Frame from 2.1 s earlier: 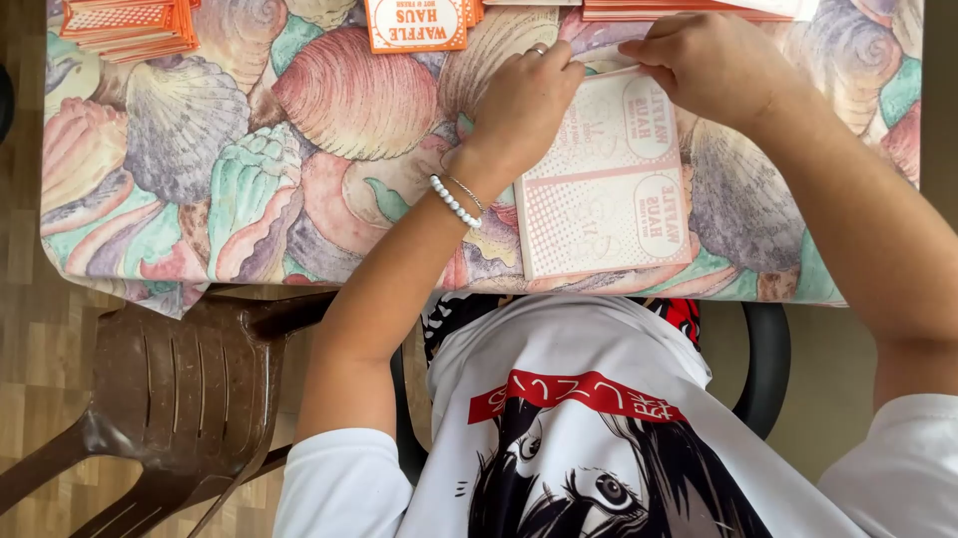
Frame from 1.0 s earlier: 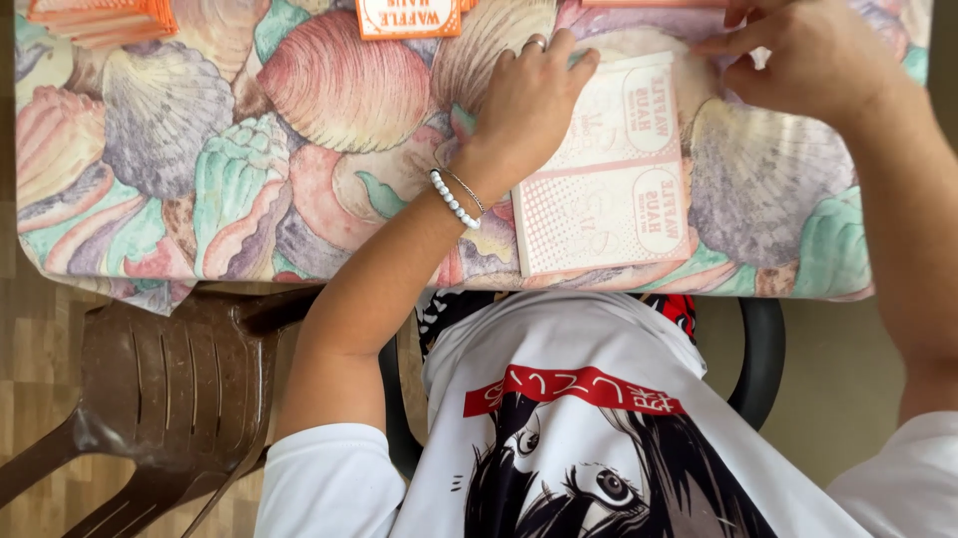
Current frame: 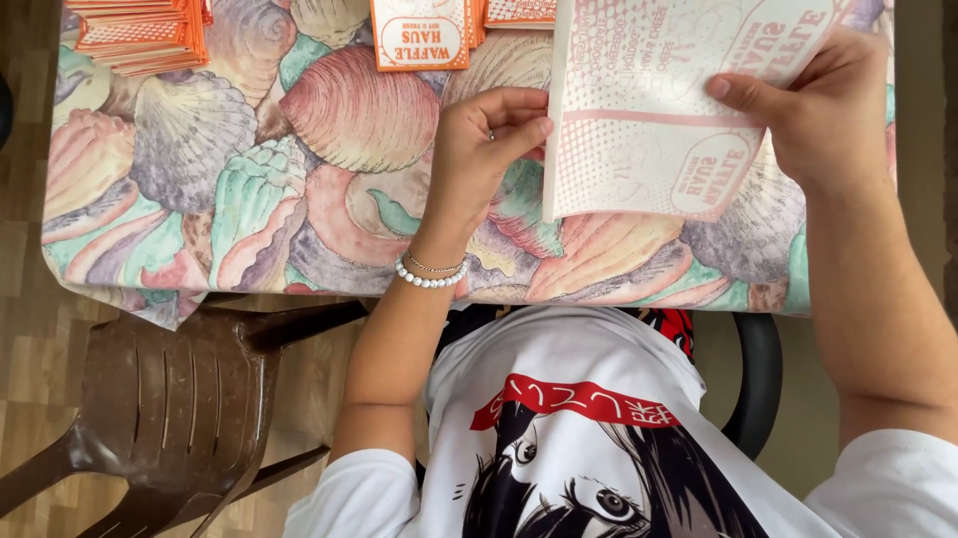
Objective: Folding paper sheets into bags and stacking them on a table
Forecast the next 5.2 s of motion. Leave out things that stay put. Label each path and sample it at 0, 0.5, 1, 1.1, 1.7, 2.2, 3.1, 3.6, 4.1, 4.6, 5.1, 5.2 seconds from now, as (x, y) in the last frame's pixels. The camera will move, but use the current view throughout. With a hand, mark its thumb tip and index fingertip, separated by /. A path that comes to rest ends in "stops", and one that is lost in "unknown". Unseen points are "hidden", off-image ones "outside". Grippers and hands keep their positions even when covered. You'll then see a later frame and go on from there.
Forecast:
orange and white Waffle Haus paper bag: (659, 114) (637, 142) (626, 154) (617, 156) (621, 158) (622, 158) (625, 161) (622, 160) (626, 162) (624, 162) (613, 168) (623, 170)
left hand: (552, 126)/(551, 101) (532, 127)/(525, 99) (543, 199)/(547, 171) (543, 201)/(545, 174) (524, 164)/(536, 135) (549, 128)/(548, 119) (545, 169)/(555, 137) (545, 199)/(553, 137) (547, 200)/(562, 141) (549, 211)/(565, 138) stops
right hand: (708, 86)/(729, 55) (686, 124)/(678, 110) (766, 124)/(736, 59) (649, 175)/(642, 148) (563, 209)/(553, 209) (557, 214)/(548, 206) (560, 219)/(551, 210) (593, 209)/(586, 205) (616, 209)/(603, 206) (616, 201)/(600, 187) (617, 162)/(623, 123) (666, 168)/(679, 125)

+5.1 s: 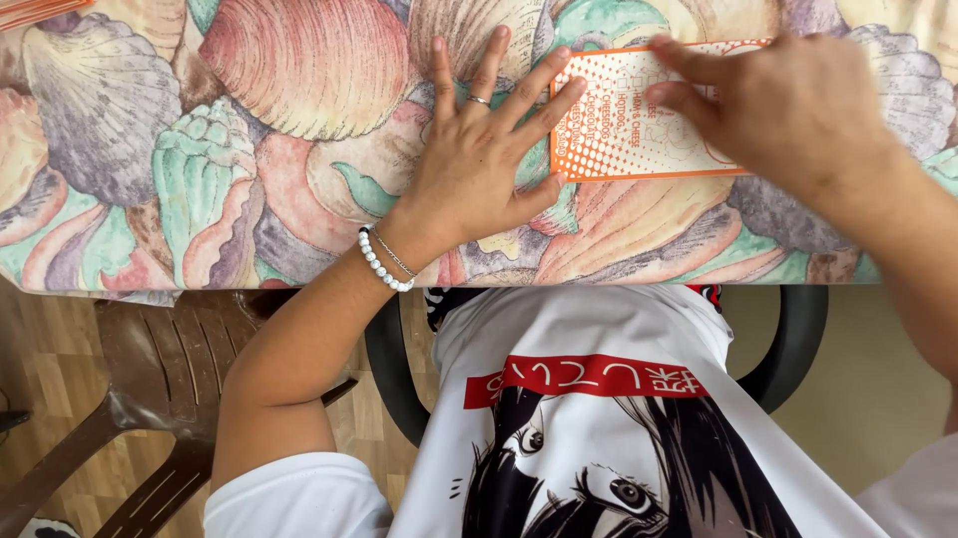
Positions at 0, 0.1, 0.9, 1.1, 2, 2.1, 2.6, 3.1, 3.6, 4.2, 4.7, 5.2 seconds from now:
orange and white Waffle Haus paper bag: (651, 114) (664, 115) (669, 112) (656, 104) (634, 35) outside outside outside outside stops
left hand: (561, 179)/(583, 80) (563, 180)/(584, 82) (573, 175)/(589, 82) (574, 169)/(587, 86) (538, 57)/(551, 25) outside outside outside outside outside outside outside
right hand: (656, 96)/(666, 37) (721, 98)/(744, 32) (687, 167)/(679, 137) (632, 117)/(631, 39) outside outside outside outside outside outside unknown

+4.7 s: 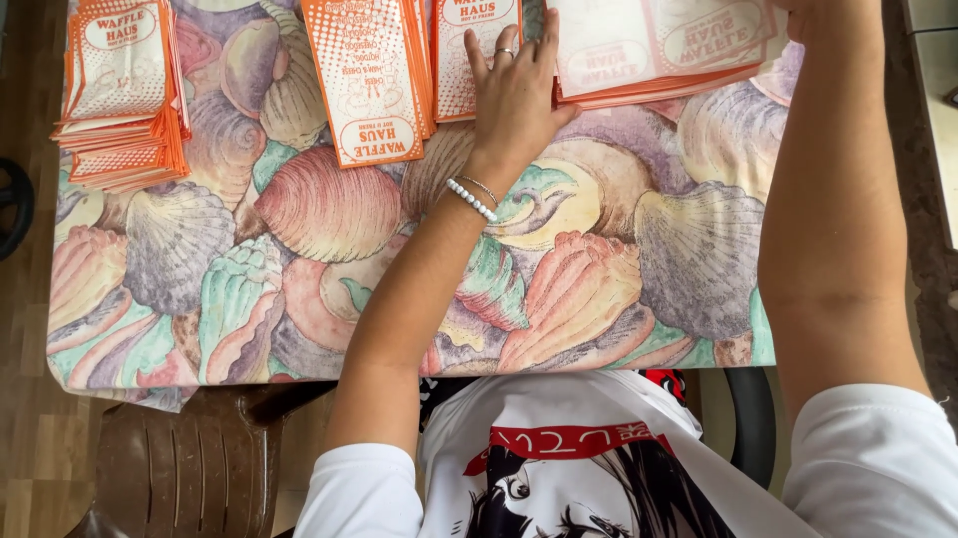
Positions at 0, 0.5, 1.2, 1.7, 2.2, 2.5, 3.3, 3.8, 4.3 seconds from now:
translucent printed Waffle Haus paper sheets: (629, 36) (640, 39) (633, 40) (660, 41) (646, 38) (656, 42) (624, 137) (600, 206) (593, 183)
left hand: (586, 112)/(554, 9) (591, 101)/outside (618, 64)/(585, 75) (603, 51)/(613, 66) unknown

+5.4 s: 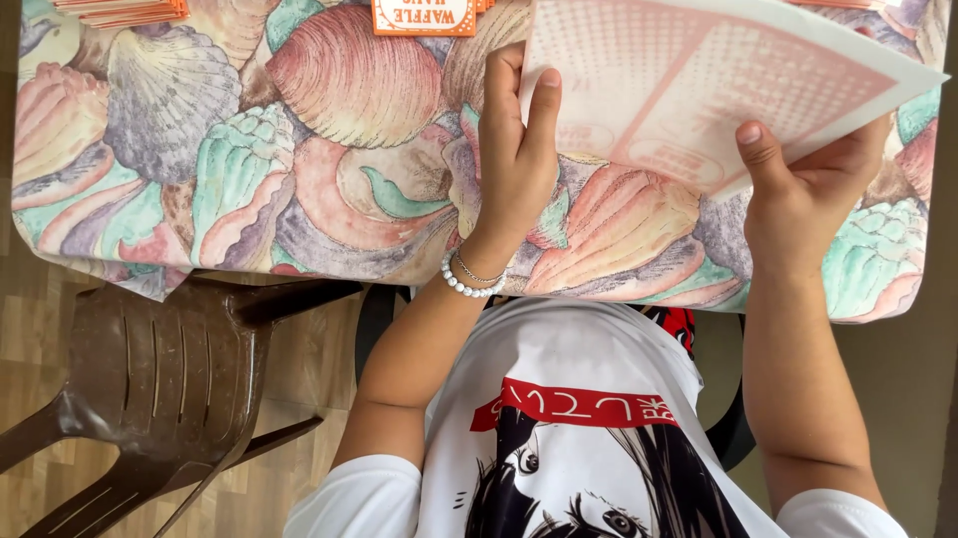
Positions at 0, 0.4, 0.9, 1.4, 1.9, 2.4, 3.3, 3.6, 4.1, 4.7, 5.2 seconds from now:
translucent printed Waffle Haus paper sheets: (674, 87) (677, 87) (672, 83) (664, 86) (667, 143) (668, 177) (664, 182) stops
left hand: (547, 74)/(549, 62) (546, 79)/(553, 90) (547, 86)/(554, 94) (548, 89)/(548, 104) (551, 144)/(549, 159) (575, 92)/(586, 83) (591, 99)/(571, 104) (582, 95)/(562, 114) (564, 93)/(551, 119) (535, 71)/(575, 53) (583, 139)/(614, 92)
right hand: (750, 124)/(852, 54) (752, 122)/(851, 48) (750, 120)/(841, 50) (756, 31)/outside (739, 46)/(731, 58) (664, 83)/(661, 82) (651, 104)/(662, 112) (672, 112)/(630, 99) (636, 110)/(644, 113) (634, 111)/(644, 112) (657, 101)/(697, 130)

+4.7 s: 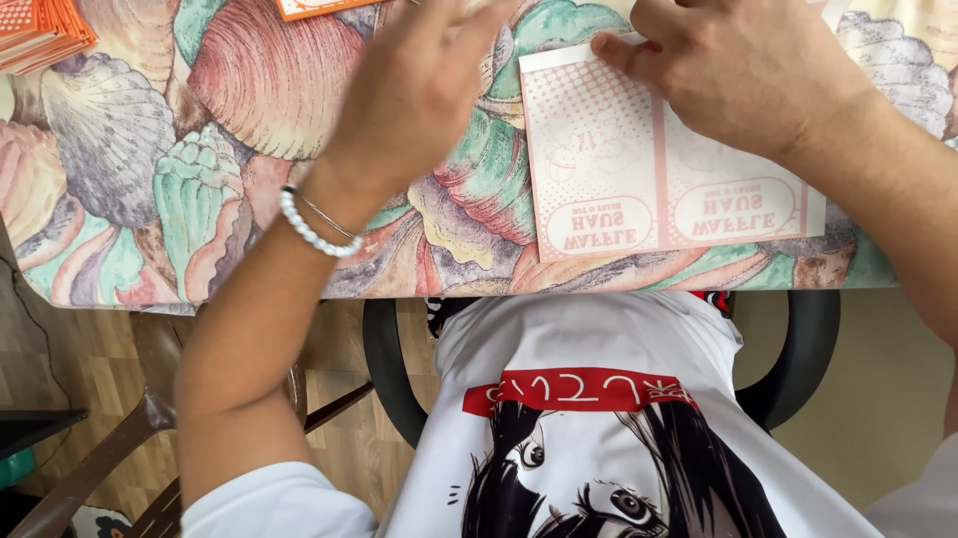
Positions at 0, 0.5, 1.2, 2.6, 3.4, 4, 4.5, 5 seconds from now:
translucent printed Waffle Haus paper sheets: (662, 143) (667, 145) (666, 139) (683, 128) (678, 139) (674, 135) (672, 140) (683, 129)
left hand: (475, 38)/(520, 4) (559, 105)/(590, 37) (586, 94)/(631, 26) (667, 80)/outside (667, 71)/(692, 30) (669, 81)/outside (674, 65)/(731, 2) (690, 69)/outside
right hand: (622, 54)/(638, 50) (651, 35)/(711, 65) (681, 24)/(731, 54) outside/(821, 27) (755, 6)/(776, 31) (847, 13)/(848, 41) (864, 36)/outside outside

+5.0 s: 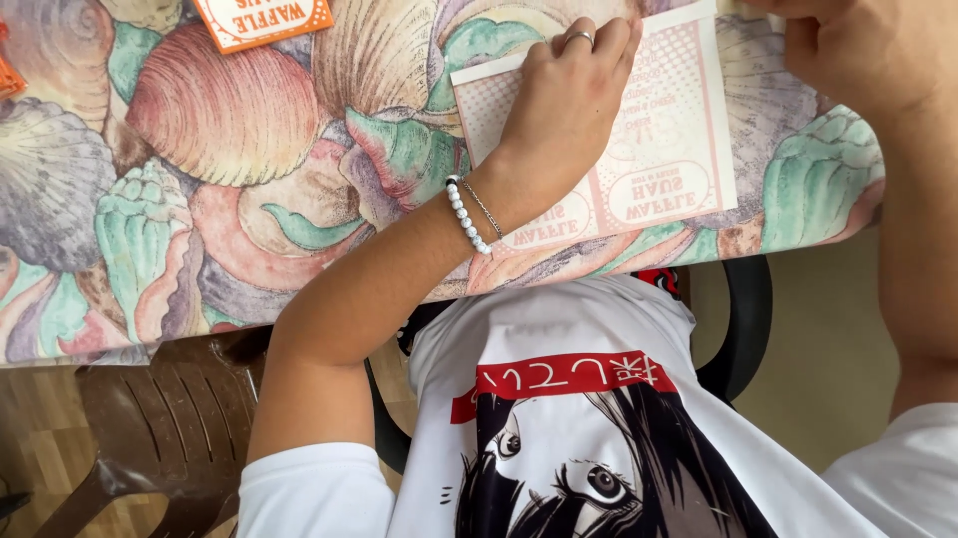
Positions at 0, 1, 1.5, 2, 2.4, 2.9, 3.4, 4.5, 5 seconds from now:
translucent printed Waffle Haus paper sheets: (599, 131) (614, 14) (543, 94) (527, 202) (533, 173) (529, 162) (530, 162) (522, 164) (520, 168)
left hand: (596, 79)/(631, 11) (443, 6)/outside (363, 162)/(409, 172) (420, 135)/(427, 187) (379, 144)/(378, 121) (422, 140)/(404, 101) (422, 136)/(400, 88) (413, 139)/(396, 95) (415, 138)/(393, 98)
right hand: (839, 14)/(834, 45) (714, 29)/outside (626, 59)/outside (454, 55)/(474, 27) (408, 67)/(416, 72) (414, 65)/(416, 67) (425, 74)/(423, 72) (428, 93)/(450, 99) (431, 75)/(475, 79)

